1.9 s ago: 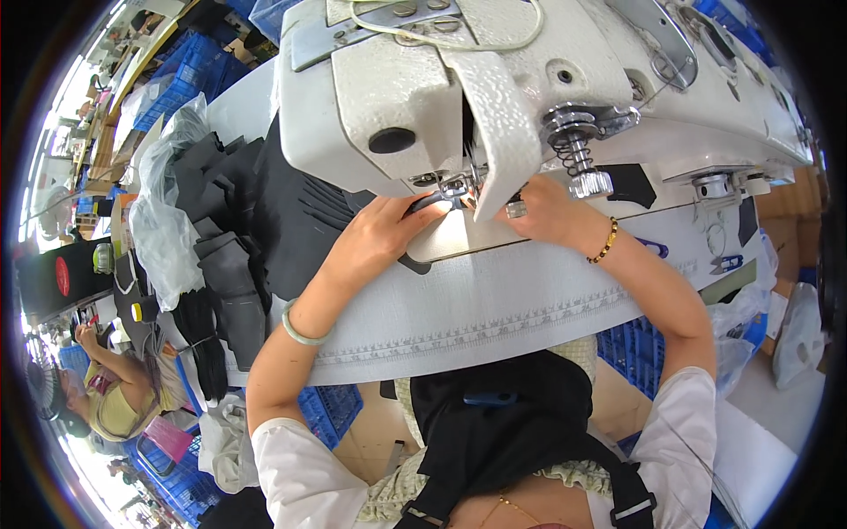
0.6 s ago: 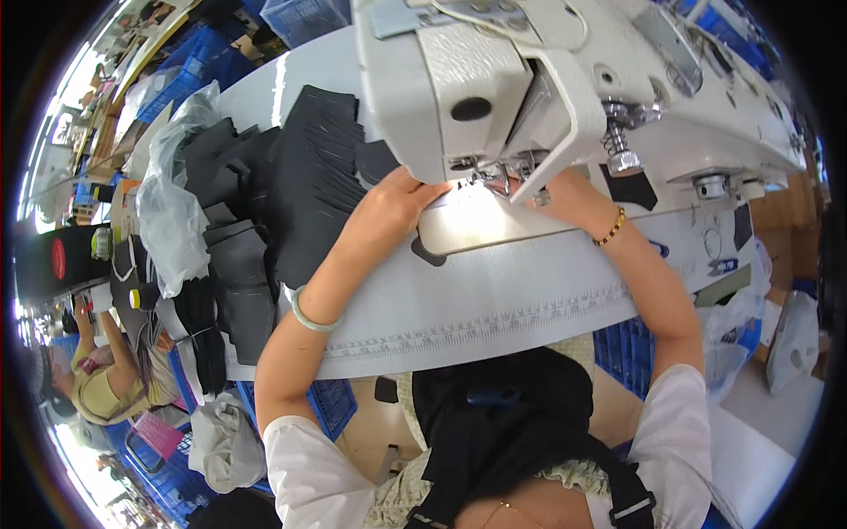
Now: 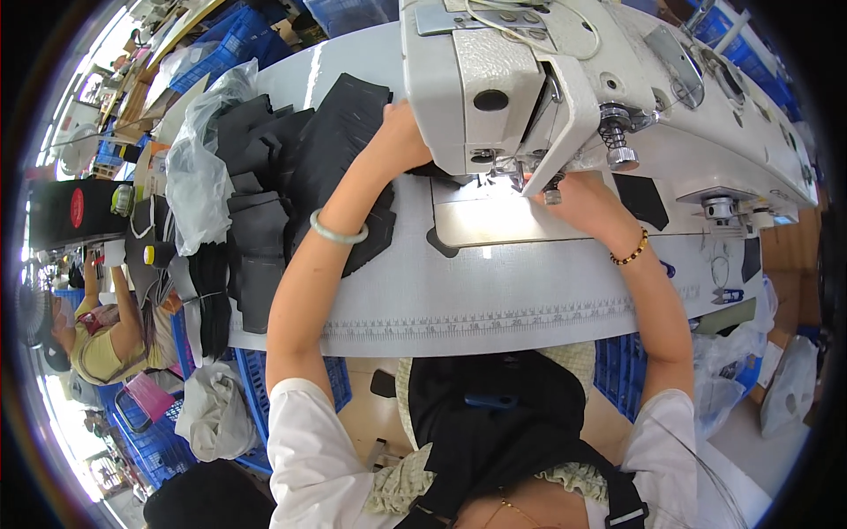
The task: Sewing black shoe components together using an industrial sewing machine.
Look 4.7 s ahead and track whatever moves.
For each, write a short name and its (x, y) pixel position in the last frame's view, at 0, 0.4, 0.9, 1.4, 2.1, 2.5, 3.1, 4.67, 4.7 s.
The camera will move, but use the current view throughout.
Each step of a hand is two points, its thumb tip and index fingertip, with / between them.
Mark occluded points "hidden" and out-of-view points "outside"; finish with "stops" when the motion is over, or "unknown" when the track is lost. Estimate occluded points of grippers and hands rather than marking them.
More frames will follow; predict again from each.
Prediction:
sewn black shoe upper: (426, 169) (370, 58) (300, 195) (271, 297) (264, 214) (274, 207) (253, 218) hidden hidden
thick stack of sewn black shoe uppers: (258, 201) (258, 201) (258, 201) (258, 201) (253, 184) (261, 182) (253, 203) (530, 285) (530, 285)
left hand: (457, 139)/(458, 110) (359, 56)/(342, 70) (267, 242)/(266, 262) (256, 311)/(250, 312) (293, 241)/(226, 225) (301, 243)/(230, 220) (301, 236)/(215, 224) (505, 329)/(559, 326) (504, 327)/(558, 319)
right hand: (534, 191)/(551, 193) (553, 184)/(559, 183) (495, 278)/(503, 264) (300, 278)/(294, 250) (231, 113)/(259, 102) (228, 129)/(272, 118) (213, 167)/(231, 173) (594, 368)/(588, 254) (588, 373)/(592, 251)

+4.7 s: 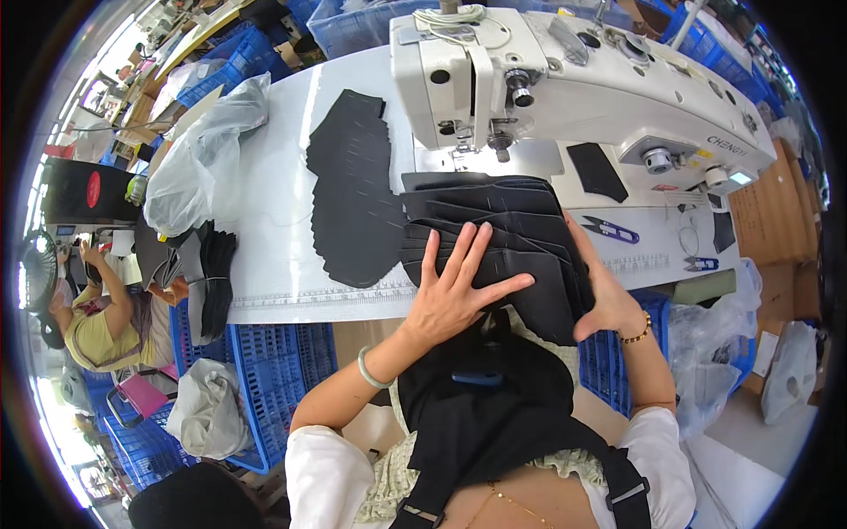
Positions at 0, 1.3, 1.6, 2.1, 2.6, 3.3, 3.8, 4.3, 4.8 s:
thick stack of sewn black shoe uppers: (503, 238) (533, 242) (556, 238) (547, 226) (550, 232) (548, 230) (549, 241) (549, 243) (463, 265)
thin rubber band: (688, 239) (688, 239) (688, 239) (688, 239) (688, 239) (688, 239) (688, 239) (676, 218) (629, 230)
left hand: (486, 292)/(532, 273) (492, 274)/(507, 203) (505, 284)/(508, 203) (499, 263)/(509, 186) (498, 277)/(513, 180) (506, 274)/(509, 181) (499, 262)/(508, 202) (502, 260)/(513, 205) (443, 306)/(425, 237)
right hand: (562, 314)/(554, 210) (544, 274)/(536, 210) (556, 278)/(557, 200) (548, 264)/(562, 193) (551, 274)/(575, 200) (553, 233)/(580, 185) (613, 217)/(602, 200) (664, 224)/(668, 225) (620, 267)/(621, 262)

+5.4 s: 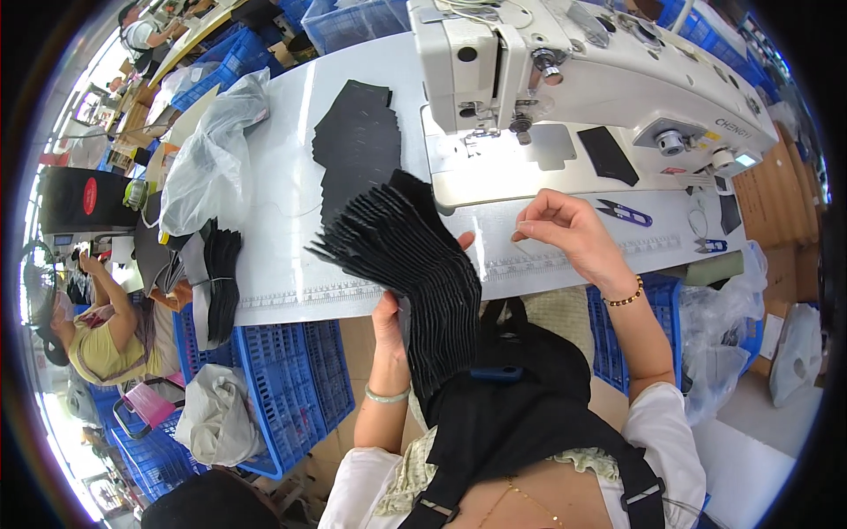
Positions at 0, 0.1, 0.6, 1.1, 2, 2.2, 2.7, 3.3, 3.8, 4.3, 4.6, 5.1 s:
thick stack of sewn black shoe uppers: (421, 271) (418, 267) (411, 269) (449, 282) (456, 297) (370, 263) (302, 261) (233, 242) stops
thin rubber band: (527, 246) (504, 247) (489, 234) (502, 263) (433, 313) (357, 266) (282, 253) (231, 230) stops
banded bundle of grey and black shoe pieces: (216, 282) (216, 282) (216, 282) (216, 282) (216, 282) (216, 282) (216, 282) (198, 269) (192, 269) (202, 257) stops
left hand: (372, 285)/(447, 240) (369, 286)/(436, 250) (379, 290)/(421, 257) (420, 296)/(449, 259) (460, 319)/(446, 267) (380, 264)/(385, 247) (213, 304)/(211, 295) (218, 302)/(188, 265) (192, 292)/(180, 278) (395, 260)/(367, 190) (374, 243)/(361, 181) (371, 234)/(345, 185)
right hand: (523, 228)/(526, 228) (517, 222)/(516, 231) (487, 252)/(472, 207) (471, 257)/(450, 208) (479, 161)/(447, 154) (463, 274)/(439, 208) (314, 257)/(313, 270) (223, 249)/(255, 254) (263, 300)/(268, 258) (432, 283)/(434, 266) (532, 253)/(538, 245) (608, 174)/(617, 151)

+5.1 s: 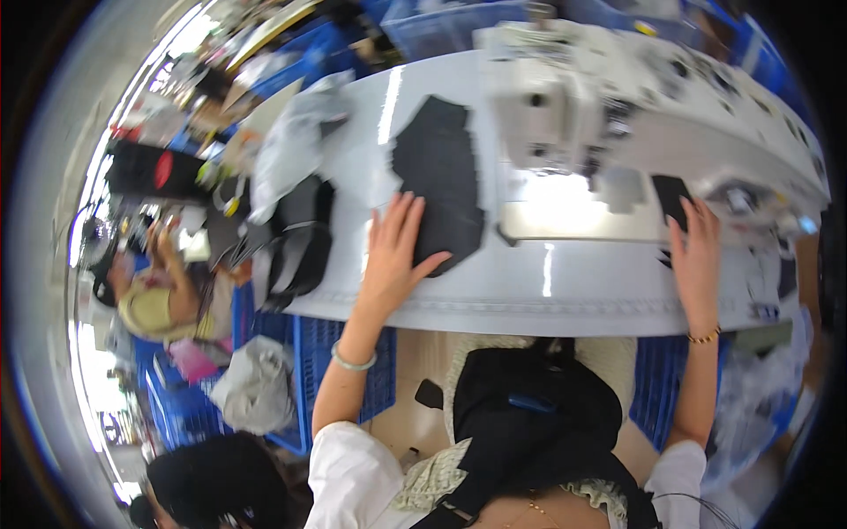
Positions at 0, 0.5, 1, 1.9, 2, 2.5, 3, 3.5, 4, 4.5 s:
small angular black shoe piece: (671, 197) (673, 192) (579, 228) (572, 221) (571, 221) (565, 221) (568, 222) (563, 230) stops
rounded black shoe piece: (443, 238) (443, 238) (452, 236) (435, 218) (435, 220) (426, 227) (506, 217) (515, 217) stops
left hand: (438, 251)/(418, 202) (438, 271)/(432, 240) (461, 262)/(454, 215) (441, 239)/(440, 196) (447, 240)/(442, 198) (424, 258)/(437, 206) (499, 242)/(506, 210) (502, 249)/(541, 219) stops
right hand: (675, 222)/(687, 198) (671, 205)/(691, 177) (585, 262)/(590, 223) (586, 247)/(568, 222) (590, 251)/(562, 221) (582, 242)/(561, 219) (578, 251)/(561, 219) stops

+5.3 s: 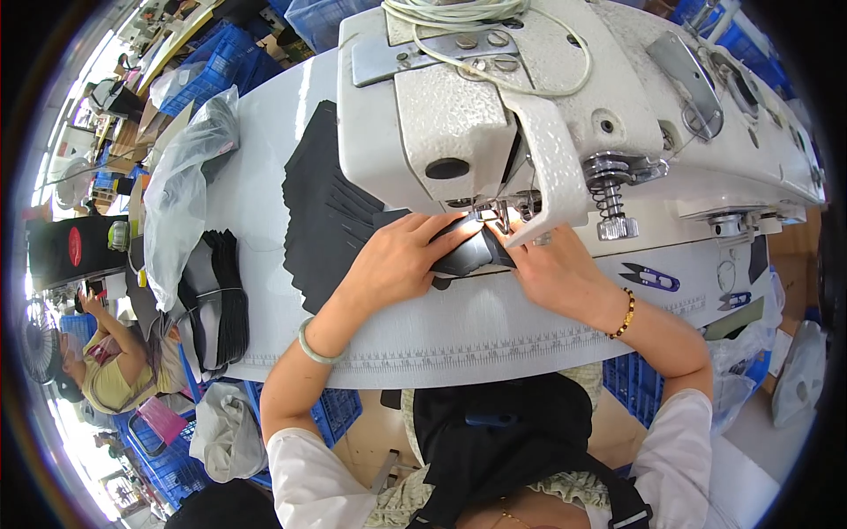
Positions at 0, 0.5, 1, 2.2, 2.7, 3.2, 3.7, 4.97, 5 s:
small angular black shoe piece: (500, 247) (500, 246) (502, 243) (508, 227) (496, 232) (498, 224) (494, 214) hidden hidden
rounded black shoe piece: (437, 242) (448, 244) (446, 240) (431, 223) (431, 223) (431, 219) (447, 215) hidden hidden
left hand: (428, 263)/(471, 223) (428, 261)/(472, 228) (430, 261)/(467, 229) (450, 261)/(470, 237) (442, 258)/(469, 237) (444, 253)/(469, 230) (433, 239)/(461, 220) (422, 222)/(438, 211) (423, 222)/(438, 212)
right hand: (516, 256)/(517, 246) (517, 260)/(498, 237) (515, 256)/(501, 239) (520, 248)/(509, 233) (515, 249)/(517, 244) (516, 247)/(523, 246) (522, 235)/(516, 225) (524, 221)/(520, 217) (525, 222)/(521, 218)

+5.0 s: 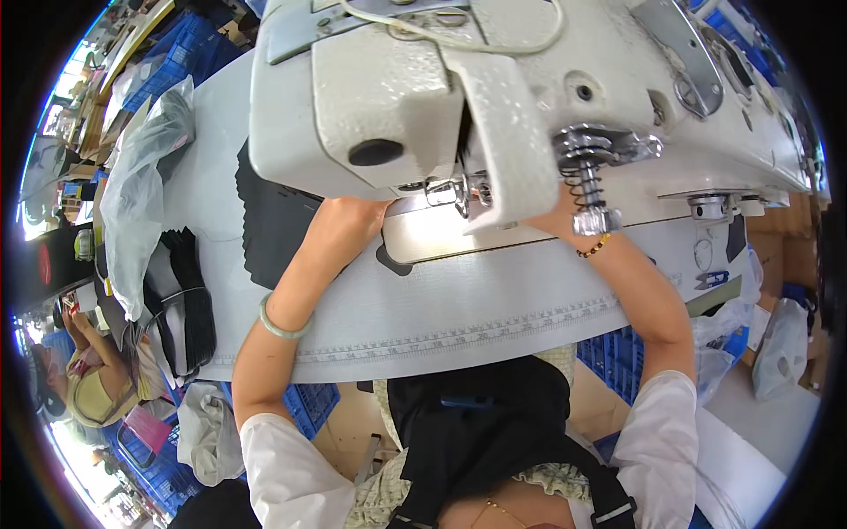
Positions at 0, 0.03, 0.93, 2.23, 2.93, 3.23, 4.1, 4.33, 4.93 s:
thin rubber band: (187, 290) (187, 290) (187, 290) (187, 290) (187, 290) (187, 290) (189, 277) (193, 273) (164, 284)
small angular black shoe piece: hidden hidden hidden (449, 307) (341, 315) (222, 310) (113, 203) (116, 208) (142, 241)
rounded black shoe piece: hidden hidden (384, 177) (359, 341) (308, 379) (271, 377) (150, 254) (153, 257) (180, 291)
left hand: (381, 204)/(397, 191) (382, 204)/(397, 193) (381, 136)/(381, 110) (370, 307)/(365, 284) (303, 343)/(303, 333) (224, 355)/(230, 346) (177, 289)/(173, 286) (180, 283)/(177, 279) (157, 288)/(148, 286)
right hand: (489, 197)/(485, 193) (490, 199)/(486, 195) (498, 196)/(507, 196) (415, 293)/(393, 274) (367, 347)/(342, 308) (293, 364)/(283, 334) (144, 240)/(146, 216) (149, 243)/(137, 216) (173, 287)/(182, 276)

